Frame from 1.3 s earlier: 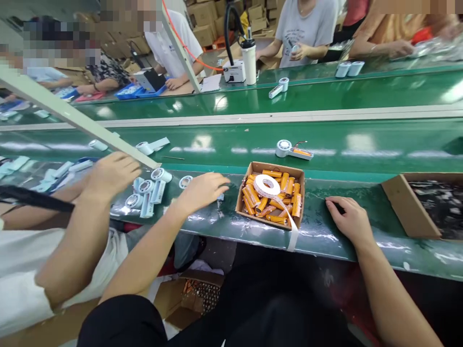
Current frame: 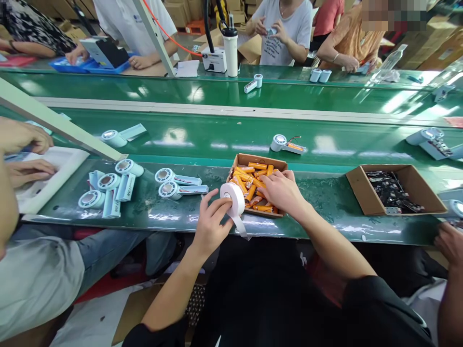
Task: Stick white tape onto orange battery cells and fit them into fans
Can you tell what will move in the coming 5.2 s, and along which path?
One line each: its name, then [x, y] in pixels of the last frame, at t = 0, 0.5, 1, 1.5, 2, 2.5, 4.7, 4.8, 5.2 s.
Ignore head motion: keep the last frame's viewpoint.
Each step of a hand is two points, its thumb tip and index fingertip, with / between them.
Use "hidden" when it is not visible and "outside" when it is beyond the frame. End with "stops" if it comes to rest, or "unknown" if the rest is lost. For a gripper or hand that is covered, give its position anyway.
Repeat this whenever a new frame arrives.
white tape roll: [232, 199] [244, 205] [252, 204] [266, 205] [272, 204] [270, 207] [275, 199] stops
light blue handheld fan: [180, 190] [180, 190] [180, 190] [180, 190] [180, 190] [180, 190] [191, 188] [207, 177] [255, 149]
orange battery cell: [263, 183] [284, 184] [288, 199] [304, 201] [302, 201] [314, 193] [345, 207] [353, 208] [302, 138]
left hand: [230, 211]/[235, 206] [241, 215]/[249, 210] [246, 213]/[259, 210] [264, 214]/[275, 211] [270, 214]/[277, 217] [286, 218]/[280, 209] [188, 194]/[194, 187] [200, 182]/[206, 176] [249, 149]/[251, 150]
right hand: [259, 188]/[263, 183] [280, 194]/[280, 180] [275, 216]/[275, 196] [284, 210]/[279, 194] [293, 204]/[279, 196] [298, 200]/[307, 191] [345, 221]/[358, 209] [353, 221]/[368, 210] [301, 149]/[312, 136]

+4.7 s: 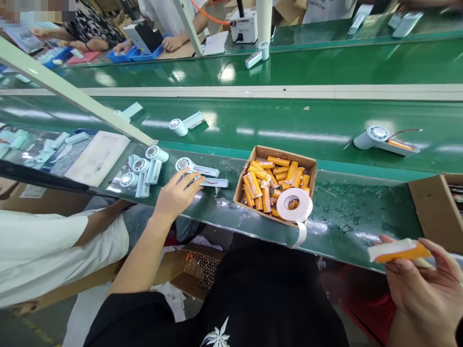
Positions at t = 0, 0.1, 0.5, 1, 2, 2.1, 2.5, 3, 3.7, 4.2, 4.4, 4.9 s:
white tape roll: [294, 204] [294, 204] [294, 204] [294, 204] [267, 200] [253, 193] [234, 196] [248, 198] [257, 204] [272, 215] [276, 223] [286, 221]
light blue handheld fan: [203, 181] [217, 172] [279, 139] [282, 137] [370, 136] stops
orange battery cell: [402, 252] [421, 260] [347, 146] [294, 140] [383, 143] stops
orange battery cell: hidden hidden hidden hidden hidden hidden [274, 177] [305, 165] [340, 215] [324, 216] [319, 218] [315, 223]
left hand: [201, 186]/[207, 180] [212, 175]/[218, 170] [272, 140]/[275, 141] [288, 128]/[288, 129] [268, 222]/[267, 211] [256, 214]/[258, 206] [234, 210]/[241, 204] [245, 216]/[251, 213] [253, 221]/[265, 218] [263, 227]/[278, 225] [266, 231]/[280, 231] [278, 234]/[288, 232]
right hand: [394, 256]/[422, 246] [408, 260]/[443, 251] [341, 147]/[364, 128] [290, 144]/[289, 136] [283, 276]/[297, 283] [280, 301]/[298, 305] [268, 179]/[264, 169] [309, 179]/[318, 172] [309, 215]/[308, 208] [319, 230]/[320, 219] [316, 234]/[317, 229] [309, 236]/[311, 232]

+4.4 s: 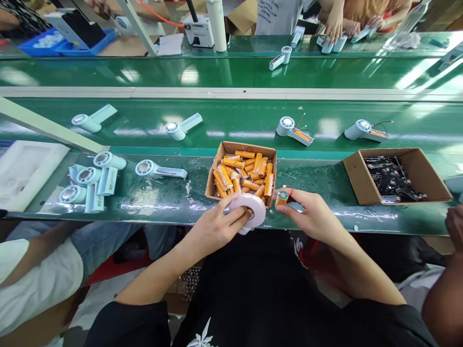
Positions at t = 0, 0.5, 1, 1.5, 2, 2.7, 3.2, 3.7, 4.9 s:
white tape roll: [247, 210] [255, 205] [258, 185] [251, 173] [251, 173] [251, 173] [251, 173] [251, 173] [209, 196]
light blue handheld fan: [182, 126] [182, 126] [182, 126] [202, 123] [242, 118] [239, 121] [284, 126] stops
light blue handheld fan: [93, 119] [93, 119] [93, 119] [93, 119] [93, 119] [93, 119] [93, 119] hidden [175, 166]
orange battery cell: [282, 198] [278, 203] [346, 157] [336, 184] [259, 115] [253, 128] [298, 127] stops
left hand: [238, 217]/[250, 214] [247, 216]/[256, 212] [258, 213]/[263, 200] [206, 130]/[207, 129] [243, 130]/[243, 131] [250, 122]/[252, 120] [156, 118]/[153, 119] unknown
right hand: [277, 208]/[278, 205] [271, 211]/[274, 208] [344, 161]/[356, 149] [329, 182]/[348, 173] [258, 123]/[259, 113] [252, 133]/[252, 131] unknown

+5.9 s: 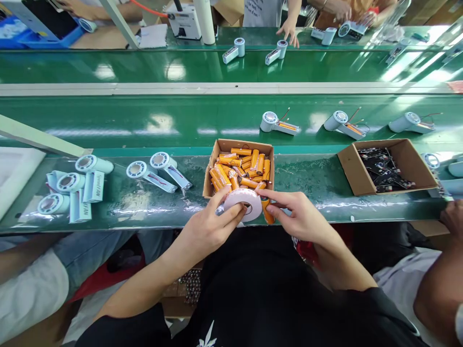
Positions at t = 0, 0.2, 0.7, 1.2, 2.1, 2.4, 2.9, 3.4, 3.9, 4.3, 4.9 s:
white tape roll: [242, 204] [243, 203] [247, 180] [246, 179] [246, 179] [246, 179] [246, 179] [232, 184] [204, 193] [219, 204] [237, 204]
light blue handheld fan: [169, 169] [169, 169] [169, 169] [183, 161] [234, 122] [236, 119] [241, 118] [261, 122] stops
orange battery cell: [267, 210] [271, 205] [328, 157] [326, 194] [243, 105] [247, 114] [256, 117] [271, 123] stops
orange battery cell: hidden hidden hidden hidden hidden hidden hidden hidden [233, 176] [261, 168] [261, 201]
left hand: [230, 216]/[245, 211] [235, 214]/[250, 208] [246, 208]/[250, 192] [183, 164]/[182, 160] [232, 131]/[233, 134] [240, 126]/[240, 128] [246, 117]/[246, 114] [231, 196]/[234, 189] [203, 207]/[210, 200] [209, 217]/[222, 209] [228, 213]/[240, 211]
right hand: [271, 207]/[257, 191] [264, 211]/[257, 189] [332, 161]/[355, 146] [328, 196]/[336, 187] [244, 118]/[242, 110] [249, 127]/[245, 122] [245, 133]/[244, 129] [256, 182]/[253, 181] [223, 186]/[222, 174] [260, 174]/[251, 167] [259, 211]/[252, 199]

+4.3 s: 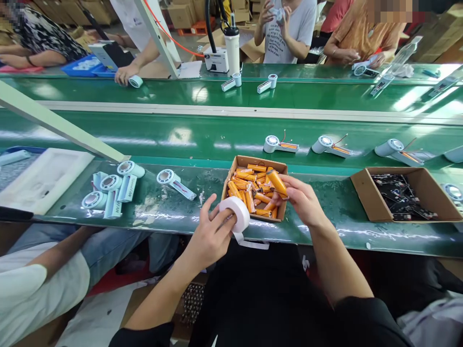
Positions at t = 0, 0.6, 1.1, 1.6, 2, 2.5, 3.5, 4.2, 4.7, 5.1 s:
white tape roll: [234, 213] [250, 215] [268, 204] [271, 208] [270, 209] [264, 209] [279, 219] [251, 190] stops
orange battery cell: [277, 183] [277, 213] [295, 206] [295, 208] [298, 212] [290, 213] [373, 217] [301, 228] [296, 222] [343, 209]
left hand: [225, 225]/[238, 218] [243, 223]/[254, 222] [258, 217]/[275, 212] [264, 216]/[273, 215] [262, 219]/[272, 218] [258, 217]/[262, 215] [290, 245]/[289, 232] [304, 244]/[305, 245] [272, 235]/[283, 238] [178, 189]/[180, 187]
right hand: [276, 188]/[267, 181] [272, 223]/[266, 211] [285, 213]/[282, 201] [283, 218]/[280, 202] [286, 225]/[285, 204] [280, 223]/[288, 195] [358, 182]/[363, 176] [301, 203]/[296, 193] [307, 220]/[302, 203] [347, 207]/[352, 199]

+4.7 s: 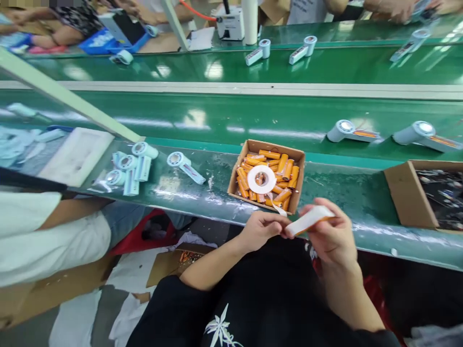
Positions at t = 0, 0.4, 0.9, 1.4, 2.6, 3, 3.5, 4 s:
white tape roll: [261, 179] [261, 179] [261, 179] [261, 179] [261, 179] [251, 184] [234, 200] [248, 209]
light blue handheld fan: [185, 167] [186, 169] [230, 123] [262, 131] [280, 129] stops
orange battery cell: [310, 223] [373, 214] [370, 178] [272, 125] [289, 134] stops
orange battery cell: hidden hidden hidden hidden hidden hidden [271, 186] [296, 186]
left hand: [280, 231]/[291, 233] [186, 173]/[188, 170] [226, 132]/[228, 132] [265, 127]/[265, 130] [267, 179]/[270, 171] [252, 179]/[260, 170] [229, 198]/[226, 185] [245, 201]/[247, 189]
right hand: [323, 220]/[318, 199] [377, 209]/[385, 200] [374, 182]/[386, 172] [271, 129]/[271, 123] [325, 194]/[324, 202] [269, 203]/[270, 199] [264, 189]/[267, 183] [292, 182]/[287, 167]

